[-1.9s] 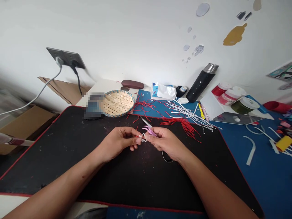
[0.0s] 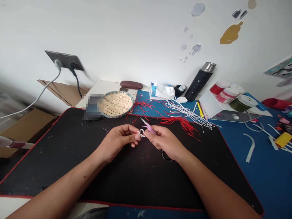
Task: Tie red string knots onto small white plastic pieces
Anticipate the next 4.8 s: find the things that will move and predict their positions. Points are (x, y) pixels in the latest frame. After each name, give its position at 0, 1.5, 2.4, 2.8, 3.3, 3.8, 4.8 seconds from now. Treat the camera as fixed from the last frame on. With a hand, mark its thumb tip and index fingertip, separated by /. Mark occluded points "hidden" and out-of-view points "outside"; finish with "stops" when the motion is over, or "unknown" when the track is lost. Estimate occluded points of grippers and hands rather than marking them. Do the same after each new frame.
left hand: (143, 136)/(140, 134) (147, 139)/(143, 138) (146, 136)/(141, 134) (146, 139)/(143, 138) (148, 140)/(143, 139) (145, 137)/(142, 137) (145, 135)/(141, 135)
right hand: (144, 131)/(149, 137) (143, 132)/(149, 138) (143, 133)/(147, 138) (143, 132)/(146, 136) (143, 132)/(145, 135) (143, 130)/(148, 135) (146, 127)/(145, 132)

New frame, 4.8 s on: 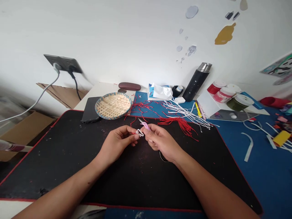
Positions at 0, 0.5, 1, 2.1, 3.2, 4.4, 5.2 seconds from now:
pink tweezers: (146, 127) (144, 126) (142, 129) (141, 132) (140, 135) (139, 137) (147, 131)
small white looped piece with red string: (140, 133) (135, 129) (136, 130) (136, 132) (136, 135) (135, 136) (138, 136)
left hand: (142, 136)/(138, 136) (138, 131)/(134, 131) (138, 132)/(135, 132) (140, 134)/(137, 134) (139, 136)/(135, 136) (138, 137)/(135, 137) (141, 138)/(138, 136)
right hand: (143, 128)/(142, 133) (146, 128)/(140, 132) (143, 130)/(139, 136) (142, 133)/(140, 141) (141, 135)/(138, 144) (139, 136)/(139, 147) (140, 132)/(143, 139)

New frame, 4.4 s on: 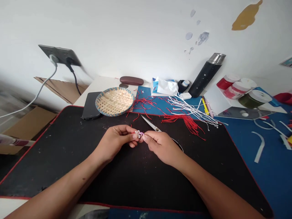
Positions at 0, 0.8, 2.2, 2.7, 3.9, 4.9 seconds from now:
pink tweezers: (143, 135) (152, 130) (152, 132) (151, 136) (152, 131) (153, 131)
left hand: (143, 136)/(139, 135) (146, 137)/(143, 134) (144, 133)/(139, 139) (142, 132)/(135, 140) (144, 134)/(139, 140) (146, 137)/(140, 142)
right hand: (143, 135)/(143, 146) (145, 131)/(148, 137) (144, 133)/(148, 140) (141, 140)/(142, 134) (144, 133)/(144, 135) (144, 132)/(149, 139)

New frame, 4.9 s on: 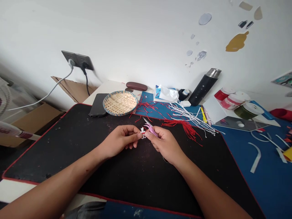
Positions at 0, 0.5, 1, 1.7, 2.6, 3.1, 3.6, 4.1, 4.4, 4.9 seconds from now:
pink tweezers: (152, 131) (152, 130) (152, 126) (154, 127) (161, 124) (155, 131) (154, 132) stops
small white looped piece with red string: (143, 133) (143, 133) (145, 135) (145, 135) (144, 137) (143, 139) (142, 140) stops
left hand: (146, 134)/(140, 140) (146, 135)/(139, 141) (147, 136)/(140, 142) (149, 137)/(146, 140) (148, 136)/(144, 144) (146, 139)/(142, 146) (145, 139)/(141, 147) (147, 139)/(141, 146) (148, 142)/(142, 148) (147, 140)/(142, 146)
right hand: (145, 131)/(148, 139) (144, 131)/(148, 137) (147, 127)/(147, 134) (147, 128)/(149, 135) (152, 125)/(152, 127) (146, 134)/(146, 134) (146, 135)/(146, 136) (146, 135)/(147, 137) (146, 139)/(149, 141) (145, 135)/(146, 138)

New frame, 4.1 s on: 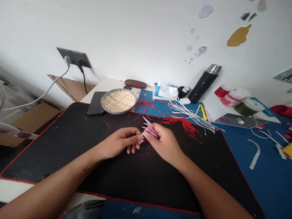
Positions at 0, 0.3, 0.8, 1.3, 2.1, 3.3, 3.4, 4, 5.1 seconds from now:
small white looped piece with red string: (142, 139) (142, 141) (142, 140) (142, 140) (143, 141) (140, 131) (140, 131) (142, 131) (143, 128)
left hand: (145, 137)/(140, 145) (146, 140)/(141, 146) (146, 138)/(140, 144) (146, 139)/(141, 146) (147, 140)/(142, 146) (143, 131)/(140, 125) (143, 132)/(141, 127) (143, 130)/(138, 130) (143, 130)/(137, 131)

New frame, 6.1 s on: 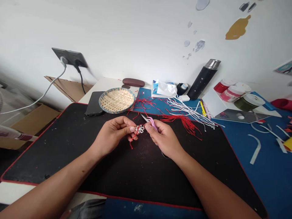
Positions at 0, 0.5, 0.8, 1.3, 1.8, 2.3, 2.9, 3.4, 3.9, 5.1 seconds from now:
pink tweezers: (153, 123) (154, 125) (151, 127) (152, 129) (151, 134) (148, 138) (149, 138) (150, 126) (145, 136) (144, 136)
small white looped piece with red string: (140, 129) (142, 131) (140, 131) (140, 133) (139, 136) (138, 139) (140, 138) (139, 130) (138, 128) (141, 132)
left hand: (140, 127)/(135, 130) (145, 136)/(143, 132) (143, 130)/(140, 131) (143, 132)/(141, 135) (142, 135)/(141, 139) (141, 139)/(140, 141) (143, 137)/(141, 140) (143, 131)/(140, 133) (141, 130)/(137, 130) (142, 134)/(143, 133)
right hand: (145, 124)/(145, 131) (144, 126)/(145, 132) (142, 129)/(143, 134) (145, 129)/(145, 130) (145, 133)/(144, 133) (144, 138)/(143, 138) (144, 137)/(144, 137) (146, 128)/(142, 122) (144, 130)/(141, 126) (142, 132)/(141, 134)

